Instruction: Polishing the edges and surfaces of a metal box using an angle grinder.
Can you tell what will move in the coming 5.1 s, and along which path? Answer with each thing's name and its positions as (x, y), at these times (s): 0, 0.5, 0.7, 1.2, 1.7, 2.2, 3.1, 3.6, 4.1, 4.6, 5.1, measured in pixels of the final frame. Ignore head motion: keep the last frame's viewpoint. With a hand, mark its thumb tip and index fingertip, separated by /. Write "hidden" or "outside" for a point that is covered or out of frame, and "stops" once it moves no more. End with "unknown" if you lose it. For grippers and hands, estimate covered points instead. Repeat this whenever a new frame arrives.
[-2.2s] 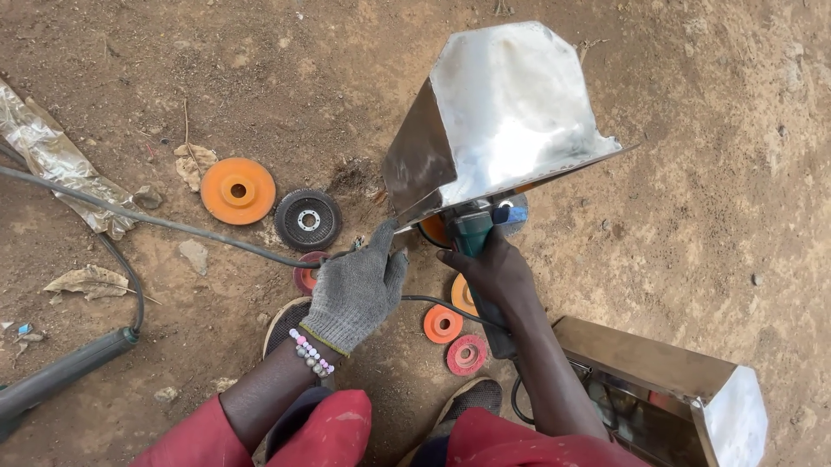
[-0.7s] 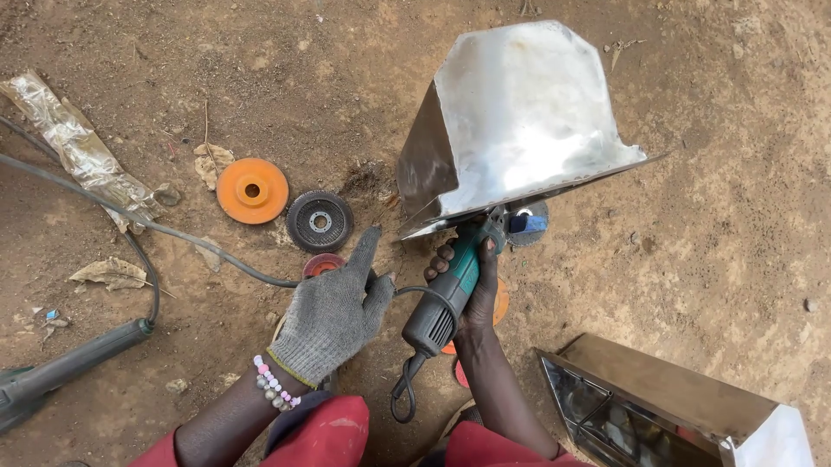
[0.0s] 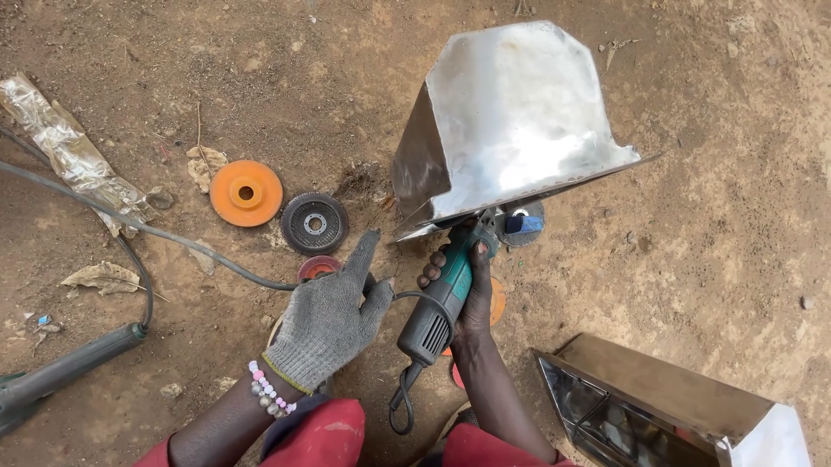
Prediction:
teal angle grinder: (453, 279) (451, 281) (454, 278) (458, 273) (464, 270) (464, 268) (445, 297) (452, 280) (466, 279) (470, 297) (450, 314)
left hand: (386, 284)/(372, 237) (388, 288)/(374, 241) (389, 290)/(377, 243) (395, 290)/(382, 245) (402, 294)/(390, 247) (395, 305)/(388, 249) (392, 319)/(389, 268) (403, 327)/(396, 274) (405, 330)/(402, 277) (407, 341)/(407, 291) (406, 339)/(408, 294)
right hand: (478, 247)/(445, 244) (474, 251)/(441, 249) (476, 249)/(445, 246) (481, 241)/(451, 239) (490, 235)/(458, 235) (483, 233)/(464, 239) (463, 267)/(437, 265) (446, 254)/(441, 258) (462, 245)/(451, 256) (464, 269)/(459, 275) (454, 287)/(434, 293)

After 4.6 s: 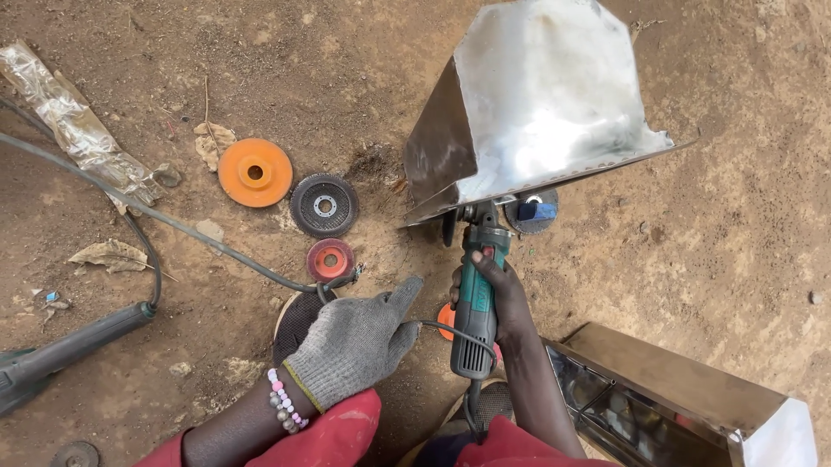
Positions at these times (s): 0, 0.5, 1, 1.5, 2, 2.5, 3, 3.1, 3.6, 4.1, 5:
teal angle grinder: (478, 285) (457, 302) (470, 296) (464, 295) (453, 289) (451, 285) (454, 291) (458, 289) (467, 288) (497, 277) (500, 269)
left hand: (415, 328)/(416, 278) (414, 326)/(417, 281) (414, 334)/(418, 289) (409, 334)/(415, 292) (408, 335)/(415, 293) (406, 334)/(422, 287) (413, 337)/(418, 294) (409, 338)/(418, 295) (413, 341)/(419, 300) (425, 326)/(417, 300) (424, 332)/(428, 292)
right hand: (473, 257)/(467, 263) (462, 275)/(442, 281) (482, 269)/(453, 272) (476, 270)/(449, 272) (463, 261)/(436, 264) (461, 259)/(435, 263) (464, 263)/(436, 264) (470, 263)/(442, 265) (478, 264)/(452, 265) (506, 254)/(491, 250) (512, 239)/(495, 246)

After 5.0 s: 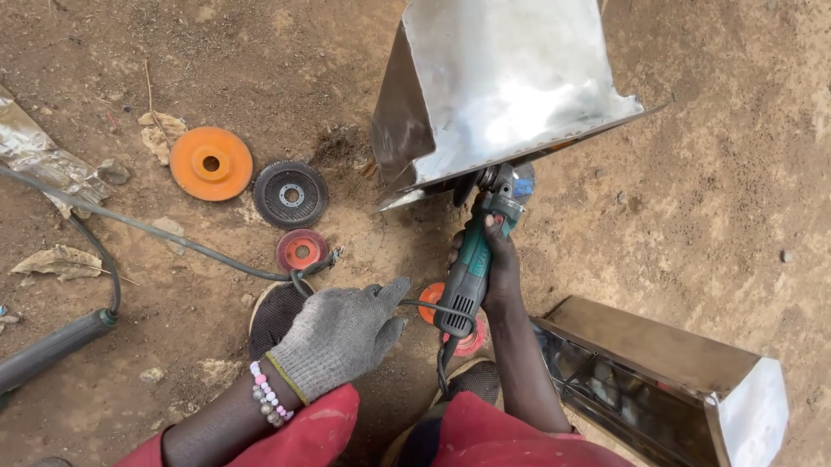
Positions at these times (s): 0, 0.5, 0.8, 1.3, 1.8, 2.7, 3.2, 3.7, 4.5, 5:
teal angle grinder: (476, 252) (467, 244) (465, 237) (462, 227) (466, 224) (468, 247) (458, 303) (454, 307) (476, 273) (470, 232)
shiny metal box: (493, 86) (493, 86) (493, 86) (493, 86) (493, 86) (493, 86) (493, 86) (493, 86) (603, 114) (611, 101)
left hand: (401, 322)/(403, 281) (397, 320)/(399, 280) (396, 319)/(398, 278) (396, 316)/(399, 276) (395, 318)/(397, 278) (394, 324)/(396, 282) (376, 341)/(382, 305) (494, 187)/(487, 85) (560, 142)/(600, 65) (579, 122)/(608, 66)
right hand: (487, 221)/(471, 229) (484, 216)/(456, 221) (473, 205)/(458, 211) (464, 193)/(460, 201) (451, 195)/(471, 191) (465, 213)/(467, 220) (454, 284)/(444, 273) (446, 301)/(452, 272) (484, 245)/(467, 244) (482, 197)/(462, 200)

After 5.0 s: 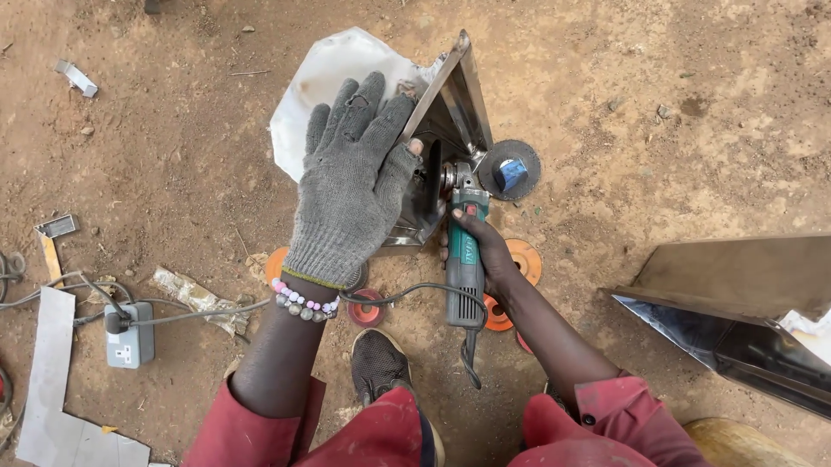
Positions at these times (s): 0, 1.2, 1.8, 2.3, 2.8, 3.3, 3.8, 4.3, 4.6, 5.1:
teal angle grinder: (465, 246) (463, 258) (466, 273) (463, 276) (458, 242) (458, 245) stops
right hand: (455, 214)/(447, 223) (457, 227)/(453, 233) (455, 242)/(451, 252) (437, 258)/(443, 252) (420, 230)/(435, 213) (422, 229)/(427, 219) (418, 231)/(432, 213) (416, 228)/(420, 218) (416, 230)/(427, 219) (423, 230)/(431, 224)

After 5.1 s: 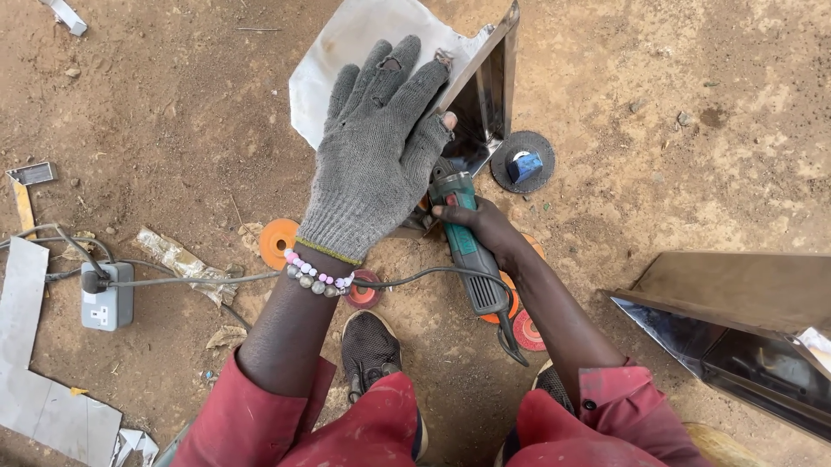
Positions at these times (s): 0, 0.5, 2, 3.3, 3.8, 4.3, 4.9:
teal angle grinder: (464, 236) (462, 235) (478, 317) (485, 324) (477, 281) (469, 238) (459, 230)
shiny metal box: (408, 101) (409, 99) (403, 104) (384, 106) (399, 100) (399, 93) (397, 90)
left hand: (443, 119)/(442, 62) (446, 119)/(444, 61) (435, 114)/(433, 70) (418, 152)/(388, 80) (416, 142)/(406, 89) (415, 133)/(409, 82) (414, 131)/(410, 81)
right hand: (434, 214)/(441, 209) (434, 212)/(444, 200) (474, 308)/(463, 290) (479, 319)/(470, 297) (455, 264)/(459, 257) (438, 220)/(447, 214) (428, 209)/(435, 201)

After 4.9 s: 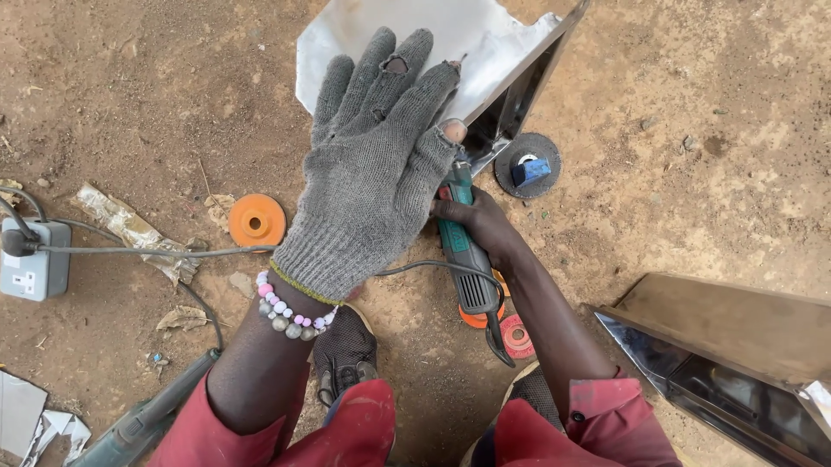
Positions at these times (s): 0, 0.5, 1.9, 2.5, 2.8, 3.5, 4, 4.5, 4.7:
teal angle grinder: (460, 233) (469, 243) (481, 275) (477, 321) (476, 338) (483, 340) (462, 374) (475, 290) (476, 290)
shiny metal box: (436, 80) (442, 84) (449, 83) (402, 93) (297, 44) (251, 2) stops
shiny metal box: (727, 359) (727, 359) (727, 359) (727, 359) (727, 359) (727, 359) (727, 359) outside outside
left hand: (450, 132)/(452, 72) (452, 135)/(452, 74) (449, 141)/(447, 88) (395, 158)/(430, 70) (213, 85)/outside outside (789, 431)/outside (780, 421)/(801, 436) (773, 393)/(777, 407)
right hand: (430, 208)/(436, 199) (438, 219)/(447, 209) (479, 248)/(471, 247) (480, 304)/(465, 287) (472, 327)/(463, 304) (474, 332)/(464, 306) (487, 360)/(493, 343) (491, 387)/(492, 358) (481, 394)/(480, 357)

